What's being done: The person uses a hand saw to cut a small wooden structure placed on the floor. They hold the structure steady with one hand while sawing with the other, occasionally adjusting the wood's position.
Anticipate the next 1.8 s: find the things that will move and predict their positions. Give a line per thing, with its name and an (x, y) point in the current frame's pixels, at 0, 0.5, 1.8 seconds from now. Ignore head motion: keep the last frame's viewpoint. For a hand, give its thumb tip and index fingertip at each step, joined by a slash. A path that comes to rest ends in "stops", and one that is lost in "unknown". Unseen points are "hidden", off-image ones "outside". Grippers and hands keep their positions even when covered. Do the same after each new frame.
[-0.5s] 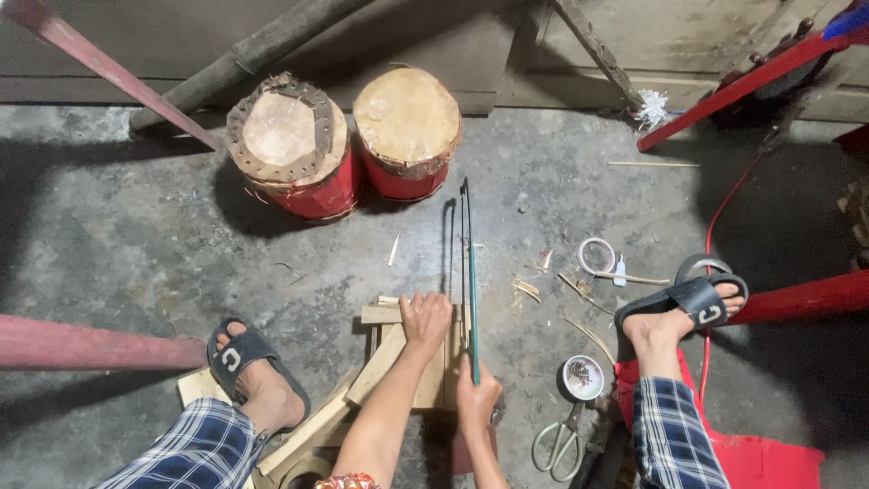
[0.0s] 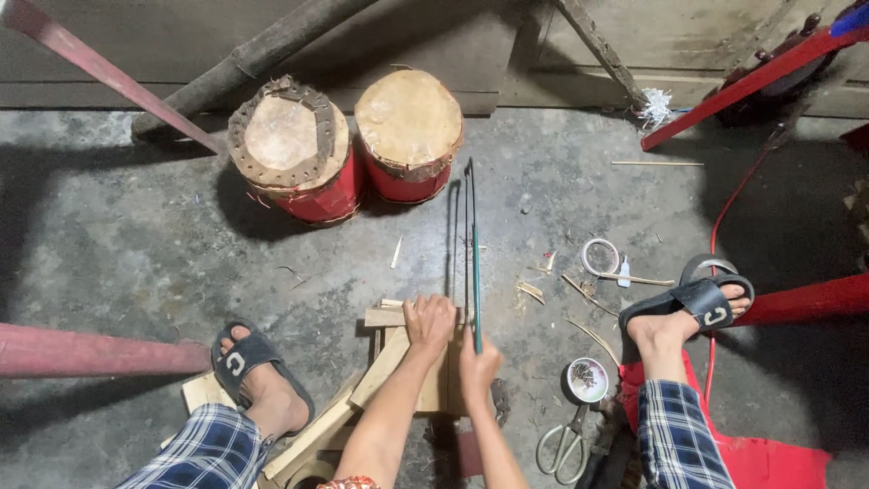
hacksaw with teal frame: (475, 265) (489, 277) (481, 279)
right hand: (467, 330)/(459, 340) (482, 345)/(473, 352) (477, 352)/(471, 369)

